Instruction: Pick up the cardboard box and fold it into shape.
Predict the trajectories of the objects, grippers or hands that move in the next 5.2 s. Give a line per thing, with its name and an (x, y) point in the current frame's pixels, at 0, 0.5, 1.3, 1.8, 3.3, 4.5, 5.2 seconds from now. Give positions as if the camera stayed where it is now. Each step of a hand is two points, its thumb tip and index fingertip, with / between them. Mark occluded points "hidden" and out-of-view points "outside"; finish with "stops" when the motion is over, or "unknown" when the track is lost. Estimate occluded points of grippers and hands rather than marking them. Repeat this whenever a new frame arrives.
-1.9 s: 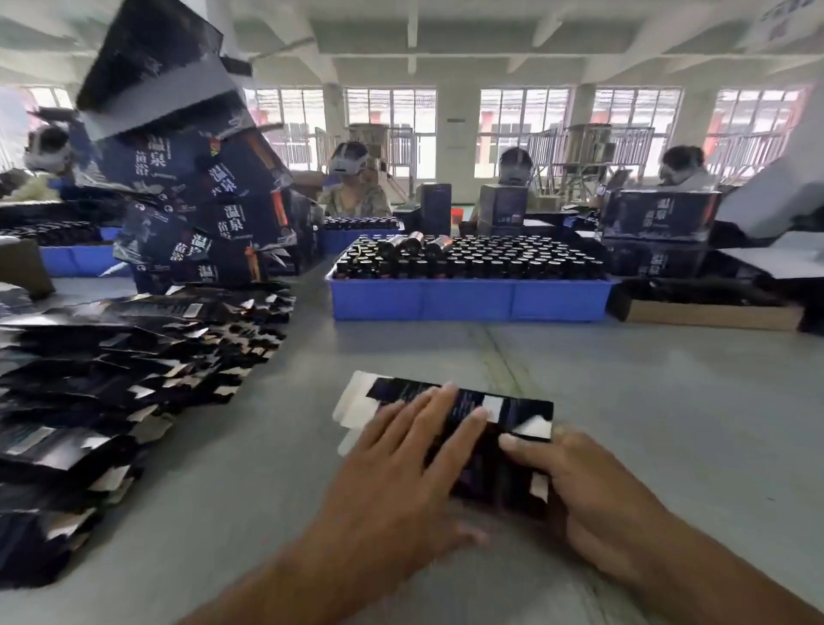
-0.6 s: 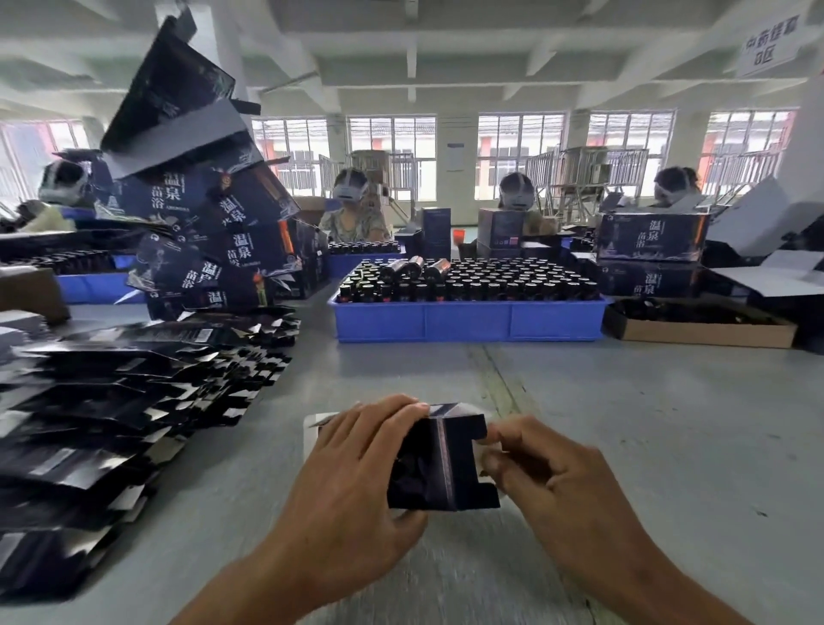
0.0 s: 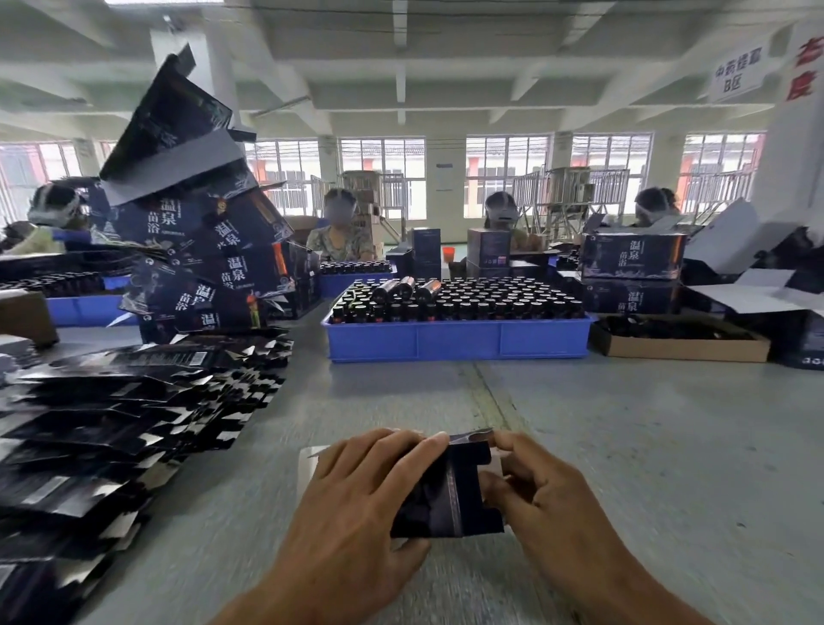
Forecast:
small dark printed cardboard box: (415, 490) (419, 476) (413, 474) (409, 473) (411, 468) (429, 483) (445, 446)
left hand: (432, 542)/(443, 434) (426, 531)/(462, 449) (424, 539)/(454, 455) (420, 523)/(432, 454) (420, 517)/(440, 459) (445, 532)/(439, 426) (385, 430)/(351, 388)
right hand: (476, 473)/(463, 438) (483, 463)/(472, 428) (471, 471)/(460, 418) (468, 471)/(472, 418) (462, 499)/(461, 435) (462, 482)/(465, 473) (461, 538)/(455, 467)

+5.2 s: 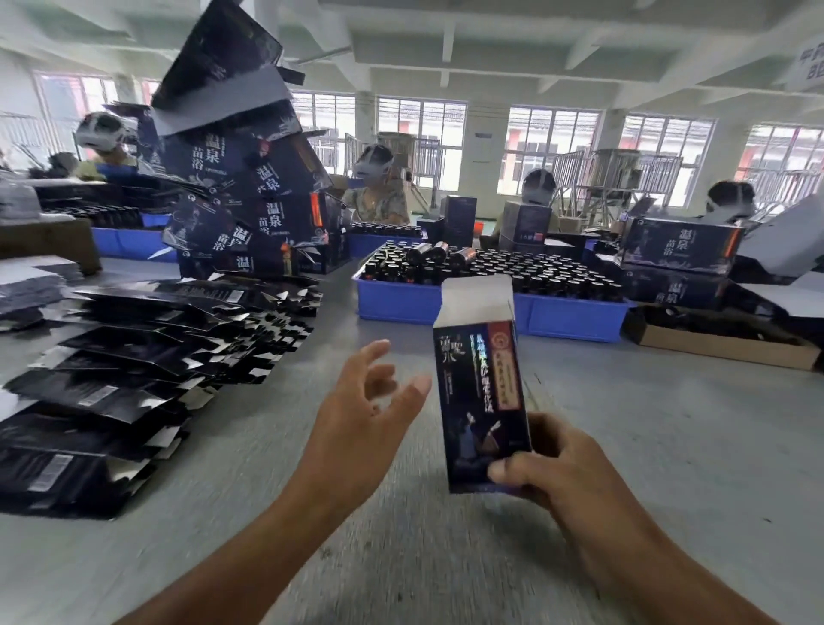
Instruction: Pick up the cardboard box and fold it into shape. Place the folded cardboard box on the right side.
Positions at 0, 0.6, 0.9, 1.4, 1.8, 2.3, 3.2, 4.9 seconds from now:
small dark printed cardboard box: (482, 402) (464, 443) (477, 450) (471, 464) (477, 464) (482, 466) (476, 451) hidden
left hand: (428, 377)/(392, 336) (455, 413)/(432, 357) (462, 432)/(463, 369) (445, 396)/(459, 375) (450, 406)/(462, 387) (468, 407)/(453, 350) (474, 451)/(466, 368) unknown
right hand: (492, 488)/(487, 424) (511, 422)/(528, 363) (517, 420)/(525, 366) (528, 416)/(504, 380) (529, 412)/(532, 367) (545, 408)/(536, 375) (518, 410)/(512, 373) unknown

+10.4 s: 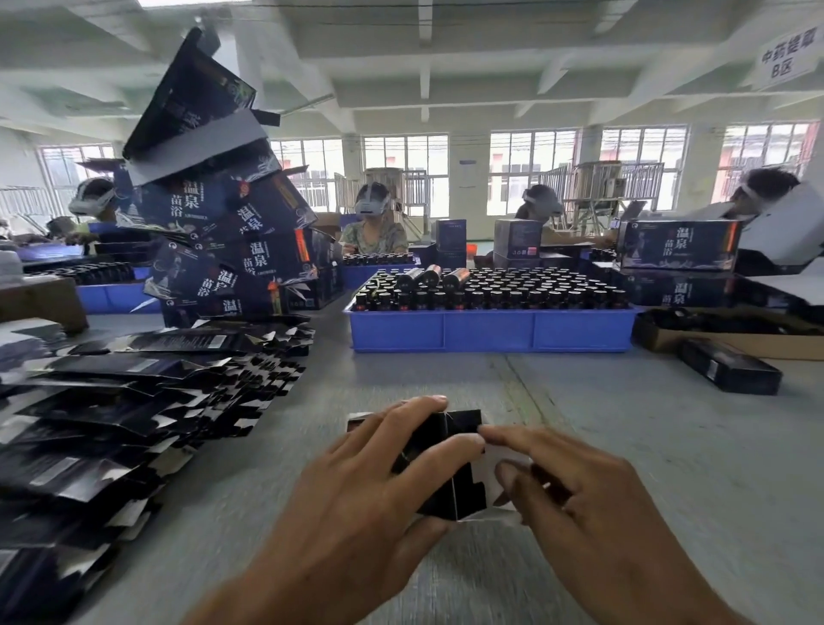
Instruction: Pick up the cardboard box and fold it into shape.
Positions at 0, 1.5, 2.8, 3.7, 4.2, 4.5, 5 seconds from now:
small dark printed cardboard box: (427, 461) (432, 452) (450, 473) (460, 468) (461, 424) (463, 480) (469, 497)
left hand: (450, 522)/(471, 433) (455, 506)/(458, 434) (491, 526)/(456, 405) (480, 528)/(475, 405) (413, 411)/(364, 358) (449, 462)/(440, 414) (449, 444)/(412, 378)
right hand: (495, 469)/(463, 441) (517, 452)/(498, 401) (486, 461)/(486, 446) (463, 500)/(479, 410) (492, 513)/(482, 458) (465, 508)/(473, 447) (482, 476)/(492, 413)

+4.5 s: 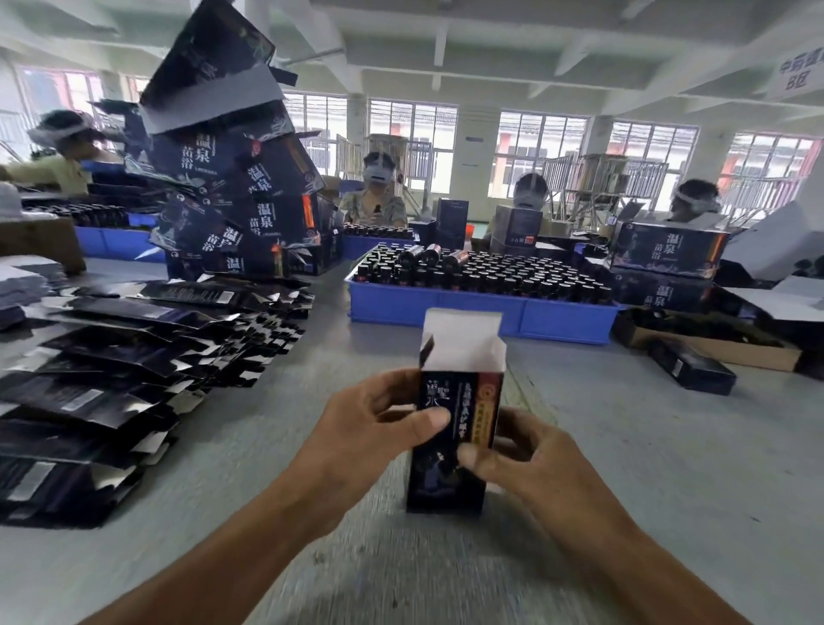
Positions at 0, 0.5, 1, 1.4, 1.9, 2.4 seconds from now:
small dark printed cardboard box: (453, 436) (459, 448) (461, 450) stops
left hand: (444, 419)/(438, 380) (448, 402)/(420, 347) (443, 416)/(445, 371) (442, 402)/(449, 371) (436, 402)/(444, 378) (438, 385)/(442, 375)
right hand: (453, 457)/(463, 410) (471, 432)/(484, 383) (477, 421)/(506, 355) (507, 401)/(489, 362) (506, 399)/(482, 379) (525, 387)/(521, 365)

